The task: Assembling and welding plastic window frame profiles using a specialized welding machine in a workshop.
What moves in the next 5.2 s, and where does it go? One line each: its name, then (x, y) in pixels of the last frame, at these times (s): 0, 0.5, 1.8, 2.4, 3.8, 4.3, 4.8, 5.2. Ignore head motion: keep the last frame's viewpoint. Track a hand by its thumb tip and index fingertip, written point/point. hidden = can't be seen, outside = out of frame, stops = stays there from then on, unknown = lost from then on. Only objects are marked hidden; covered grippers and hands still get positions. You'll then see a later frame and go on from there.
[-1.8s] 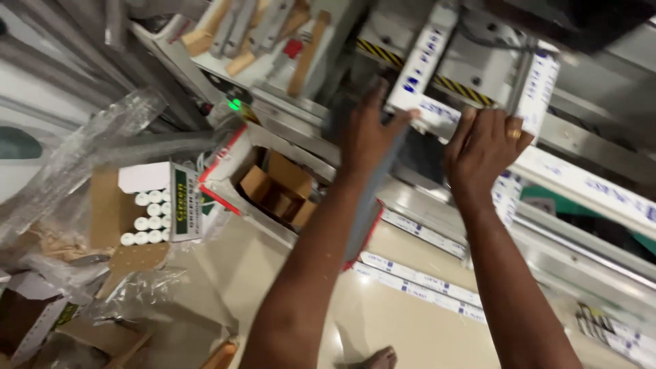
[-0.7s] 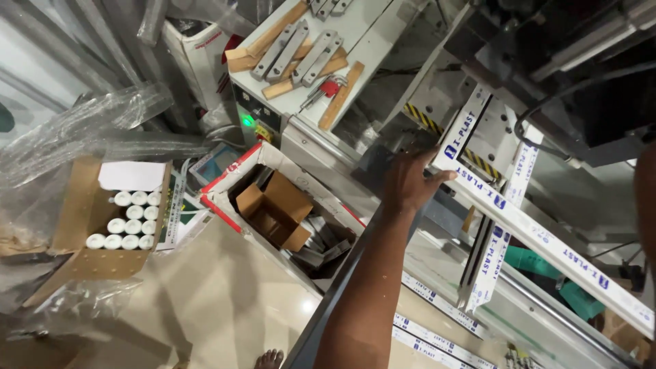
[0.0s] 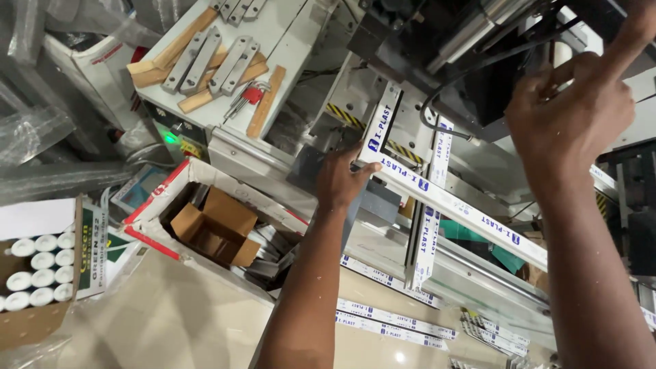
white I-PLAST window frame: (497, 230) (488, 226) (499, 218) (512, 212) (501, 180) (496, 182) (492, 184) (489, 185)
white mitred plastic profile: (442, 149) (442, 149) (442, 149) (438, 157) (430, 125) (429, 128) stops
left hand: (381, 166)/(365, 141) (380, 168)/(365, 143) (383, 158)/(359, 129) (381, 164)/(361, 149) (375, 179)/(339, 166) (371, 179)/(336, 165) (368, 182)/(335, 168) (363, 184)/(331, 168)
right hand: (572, 94)/(649, 27) (554, 98)/(637, 59) (586, 99)/(580, 102) (407, 234)/(435, 204) (414, 225)/(434, 189) (412, 226)/(433, 190) stops

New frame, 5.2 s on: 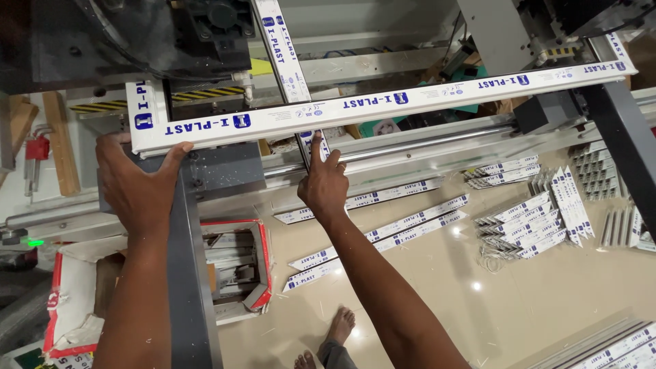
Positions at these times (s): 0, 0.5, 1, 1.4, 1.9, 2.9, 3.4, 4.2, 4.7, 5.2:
white I-PLAST window frame: (373, 105) (375, 103) (370, 100) (370, 97) (365, 117) (362, 127) (362, 124) (363, 124) stops
white mitred plastic profile: (284, 59) (283, 56) (274, 43) stops
left hand: (188, 152)/(127, 147) (187, 151)/(121, 147) (172, 154)/(113, 153) (169, 154)/(119, 158) (168, 158)/(118, 145) (161, 166)/(163, 140) (167, 161)/(133, 134) (179, 165)/(106, 136) (178, 161)/(113, 135) (187, 167)/(128, 129)
right hand: (312, 180)/(320, 132) (303, 180)/(320, 134) (398, 101)/(404, 104) (407, 67)/(407, 72) (402, 90)/(412, 104) (410, 97)/(416, 111) (415, 97)/(419, 110) (415, 96)/(419, 110) stops

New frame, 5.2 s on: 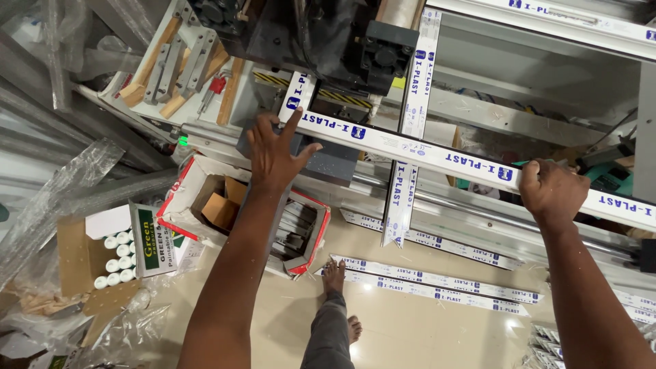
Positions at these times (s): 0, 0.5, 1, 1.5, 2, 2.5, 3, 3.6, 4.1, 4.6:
white I-PLAST window frame: (478, 168) (478, 168) (479, 167) (480, 169) (469, 163) (468, 160) (483, 154) (488, 141) (484, 137) (481, 135)
left hand: (316, 150)/(298, 107) (318, 149)/(295, 105) (331, 150)/(309, 100) (411, 191)/(400, 131) (495, 223)/(490, 157) (428, 213)/(441, 170) (355, 177)/(346, 123) (354, 169)/(345, 120) (358, 165)/(350, 118) (359, 165)/(349, 119)
right hand: (534, 165)/(531, 179) (534, 164)/(533, 176) (535, 165)/(532, 176) (536, 166)/(529, 170) (529, 159)/(526, 161) (534, 155)/(527, 164) (466, 172)/(483, 146) (596, 186)/(609, 151) (599, 172)/(628, 148) (647, 186)/outside

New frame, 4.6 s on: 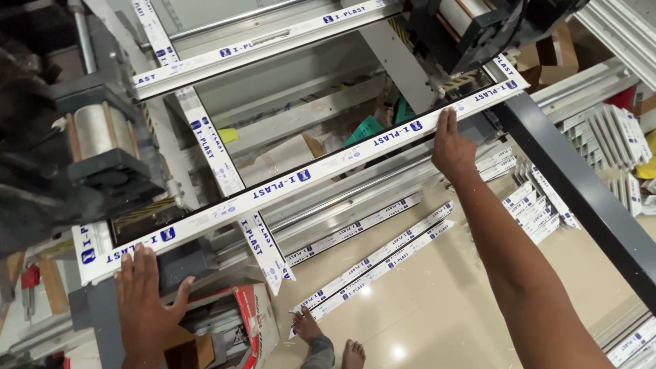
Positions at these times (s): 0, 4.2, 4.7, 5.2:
white I-PLAST window frame: (287, 186) (359, 171) stops
right hand: (444, 145)/(449, 108) (538, 104)/(545, 90) (555, 111)/(552, 98) (542, 127)/(576, 88)

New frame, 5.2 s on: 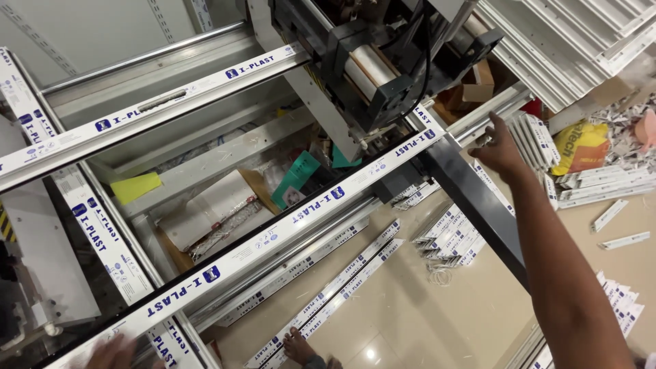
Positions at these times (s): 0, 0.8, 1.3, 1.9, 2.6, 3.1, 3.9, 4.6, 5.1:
white I-PLAST window frame: (308, 213) (292, 231) (275, 240) (281, 235) stops
left hand: (158, 359)/(131, 339) (258, 224)/(251, 238) (257, 226)/(250, 242) (258, 226)/(255, 240) stops
right hand: (472, 151)/(493, 113) (409, 203)/(407, 160) (397, 216)/(396, 172) (390, 190)/(395, 172) (388, 190)/(396, 173) (388, 188)/(395, 173) (391, 190)/(399, 173) (391, 191)/(400, 177) (389, 187)/(399, 172)

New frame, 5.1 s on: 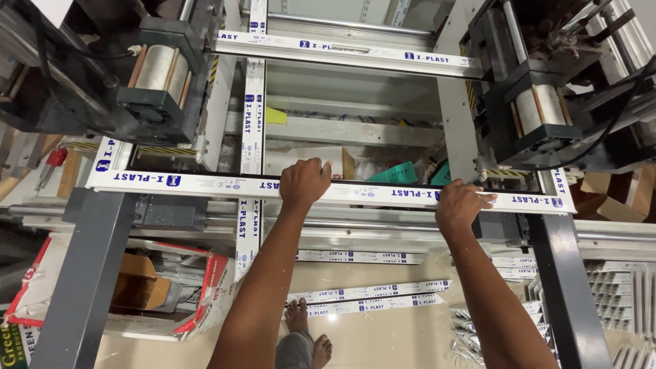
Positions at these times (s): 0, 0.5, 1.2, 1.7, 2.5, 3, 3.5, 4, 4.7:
white I-PLAST window frame: (333, 192) (329, 194) (329, 197) (328, 196) (326, 198) (327, 204) (329, 207) (328, 206) (325, 198)
left hand: (328, 164)/(318, 175) (328, 167)/(316, 176) (325, 169)/(317, 177) (323, 169)/(315, 175) (322, 172)/(314, 181) (322, 178)/(312, 182) (321, 179)/(312, 189) (319, 178)/(310, 188) (318, 170)/(309, 181)
right hand: (451, 198)/(467, 188) (448, 196)/(462, 192) (448, 194)/(462, 187) (446, 197)/(461, 185) (448, 193)/(461, 185) (449, 192)/(460, 184) (451, 191)/(462, 183) (449, 192)/(461, 181) (445, 189)/(459, 177)

